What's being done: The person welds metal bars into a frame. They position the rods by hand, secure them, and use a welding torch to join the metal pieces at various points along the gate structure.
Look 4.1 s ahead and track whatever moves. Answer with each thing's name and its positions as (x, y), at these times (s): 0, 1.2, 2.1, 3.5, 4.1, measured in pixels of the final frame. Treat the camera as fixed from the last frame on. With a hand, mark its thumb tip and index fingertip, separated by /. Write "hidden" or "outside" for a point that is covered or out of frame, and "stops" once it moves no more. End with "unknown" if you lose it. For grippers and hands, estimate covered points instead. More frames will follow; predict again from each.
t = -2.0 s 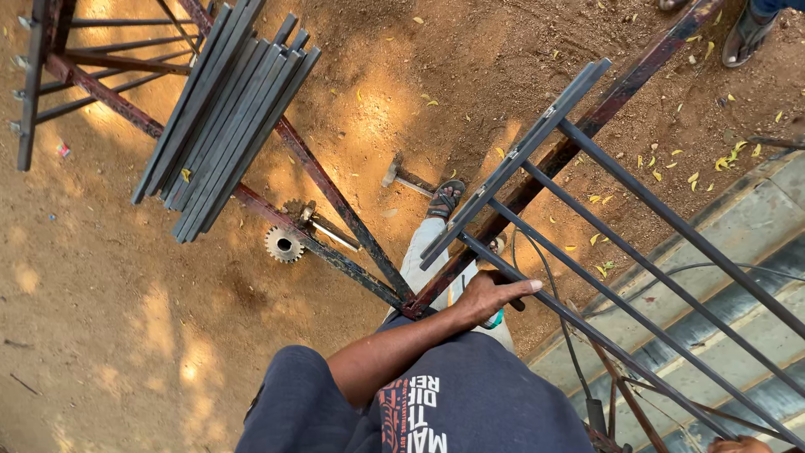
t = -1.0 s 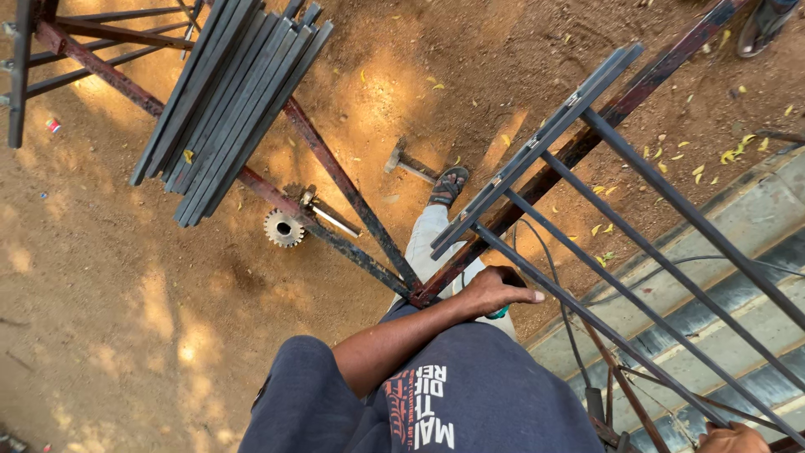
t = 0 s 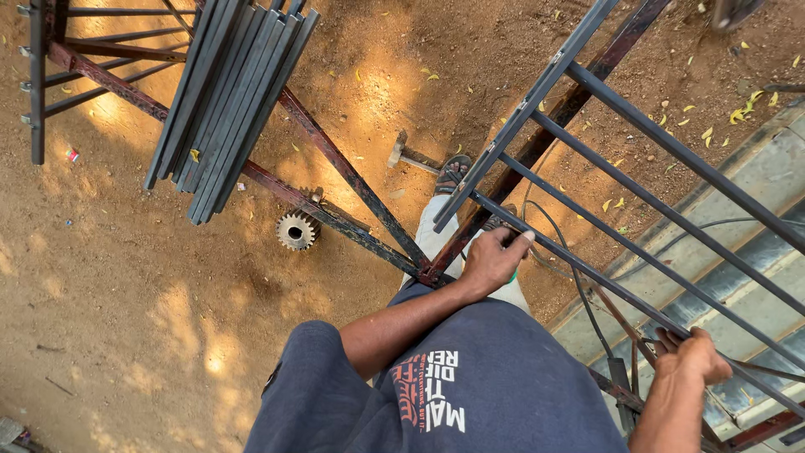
grey metal bar gate frame: (673, 239) (692, 223) (694, 215) (683, 177) (683, 177)
white and green tape measure: (506, 272) (494, 276) (476, 275) (560, 274) (412, 247)
left hand: (532, 240)/(524, 251) (508, 276)/(505, 266) (508, 266)/(502, 257) (576, 294)/(571, 262) (433, 251)/(421, 237)
right hand: (698, 330)/(692, 334) (507, 197)/(511, 190) (624, 251)/(631, 232) (663, 361)/(635, 355) (725, 381)/(704, 351)

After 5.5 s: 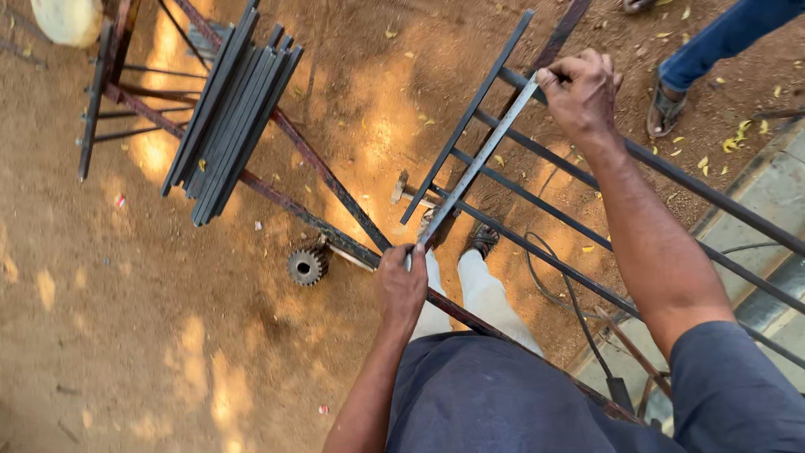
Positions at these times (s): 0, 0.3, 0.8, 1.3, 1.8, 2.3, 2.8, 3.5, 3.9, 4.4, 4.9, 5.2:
white and green tape measure: (410, 260) (400, 245) (398, 245) (412, 253) (431, 255) (415, 276) stops
black welding electrode holder: (620, 398) (620, 398) (620, 398) (620, 398) (620, 398) (666, 428) (670, 433) (594, 154) (537, 145) (529, 146) stops
left hand: (418, 249)/(411, 252) (408, 230)/(402, 231) (406, 230)/(400, 231) (435, 268)/(410, 233) (453, 267)/(443, 228) (491, 136)/(487, 130) (513, 99)/(505, 94) (513, 102)/(497, 91) (511, 103)/(499, 97) (509, 102)/(500, 97) (516, 99)/(507, 94) (505, 106)/(495, 99)
right hand: (536, 79)/(547, 80) (524, 73)/(528, 74) (522, 71)/(527, 73) (624, 216)/(625, 213) (614, 366)/(613, 372) (712, 428)/(693, 419) (724, 439)/(711, 414) (585, 168)/(633, 141) (511, 147)/(584, 121) (502, 151)/(578, 122) (497, 154)/(579, 122) (496, 157)/(580, 126)

